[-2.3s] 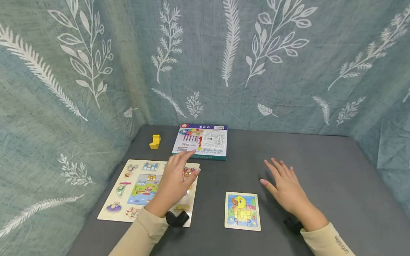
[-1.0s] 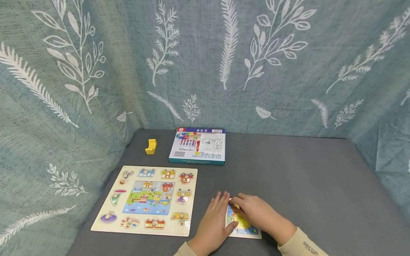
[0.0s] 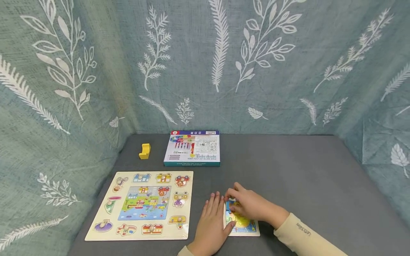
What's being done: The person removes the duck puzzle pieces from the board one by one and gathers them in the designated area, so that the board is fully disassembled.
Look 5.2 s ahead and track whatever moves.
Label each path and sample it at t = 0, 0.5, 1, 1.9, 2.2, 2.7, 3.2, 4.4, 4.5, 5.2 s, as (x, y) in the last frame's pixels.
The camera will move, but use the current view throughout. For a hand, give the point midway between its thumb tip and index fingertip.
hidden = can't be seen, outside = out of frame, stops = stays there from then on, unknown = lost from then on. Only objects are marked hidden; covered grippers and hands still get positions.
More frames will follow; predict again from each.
blue puzzle piece with orange beak: (230, 205) (232, 200) (250, 167) stops
duck head puzzle piece: (239, 207) (239, 207) (239, 207) hidden hidden (238, 209) (262, 167) (266, 167) stops
right hand: (219, 203) (224, 195) (240, 163) (222, 209) (225, 210) (226, 209) (252, 168) (233, 208) stops

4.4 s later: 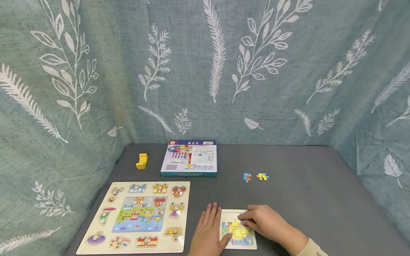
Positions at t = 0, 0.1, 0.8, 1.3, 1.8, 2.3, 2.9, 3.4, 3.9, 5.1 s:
blue and green corner puzzle piece: (246, 217) (246, 217) (246, 217) (246, 217) (246, 217) (246, 219) (275, 174) stops
blue, orange and yellow edge puzzle piece: (227, 228) (227, 228) (227, 228) (227, 228) (227, 228) (227, 228) (227, 228) (227, 228) (227, 228) (239, 199)
right hand: (231, 218) (231, 216) (231, 218) (231, 220) (234, 220) (233, 220) (261, 174) (264, 173) (219, 213) (230, 195)

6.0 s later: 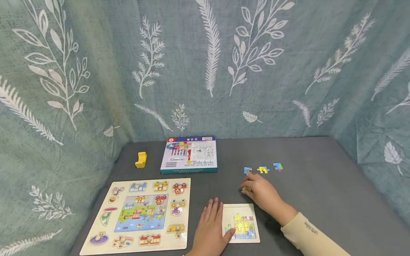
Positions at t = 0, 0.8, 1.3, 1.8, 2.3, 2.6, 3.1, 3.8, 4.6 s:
yellow cross-shaped puzzle piece: (239, 222) (238, 219) (248, 202) (262, 183) stops
yellow and pink edge puzzle piece: (249, 222) (249, 222) (249, 222) (249, 222) (249, 222) (250, 221) (257, 204) (277, 181) (281, 182)
right hand: (231, 190) (227, 219) (236, 195) (251, 178) (236, 211) (237, 220) (244, 198) (266, 178) (225, 214)

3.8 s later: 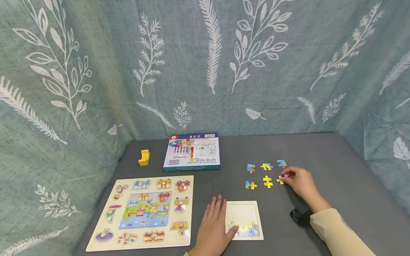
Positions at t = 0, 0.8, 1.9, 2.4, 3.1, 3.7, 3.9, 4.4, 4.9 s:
green and blue water corner puzzle piece: (233, 228) (233, 228) (232, 232) (234, 232) (250, 193) (249, 197) stops
left hand: (222, 211) (223, 211) (224, 219) unknown
right hand: (270, 176) (227, 212) (222, 228) (224, 230) (243, 190) (241, 194) (241, 195) (240, 198) (232, 225)

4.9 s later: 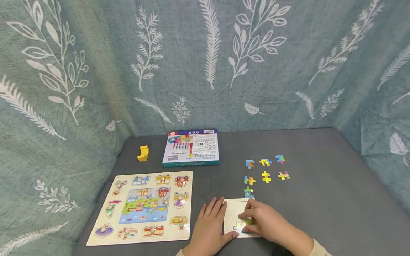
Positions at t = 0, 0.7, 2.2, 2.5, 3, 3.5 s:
yellow and blue edge puzzle piece: (242, 228) (241, 228) (266, 192) stops
blue and yellow corner puzzle piece: (253, 227) (253, 227) (253, 227) (253, 227) (251, 226) (283, 193)
right hand: (231, 220) (231, 225) (257, 191) (240, 213) (239, 224) (271, 189)

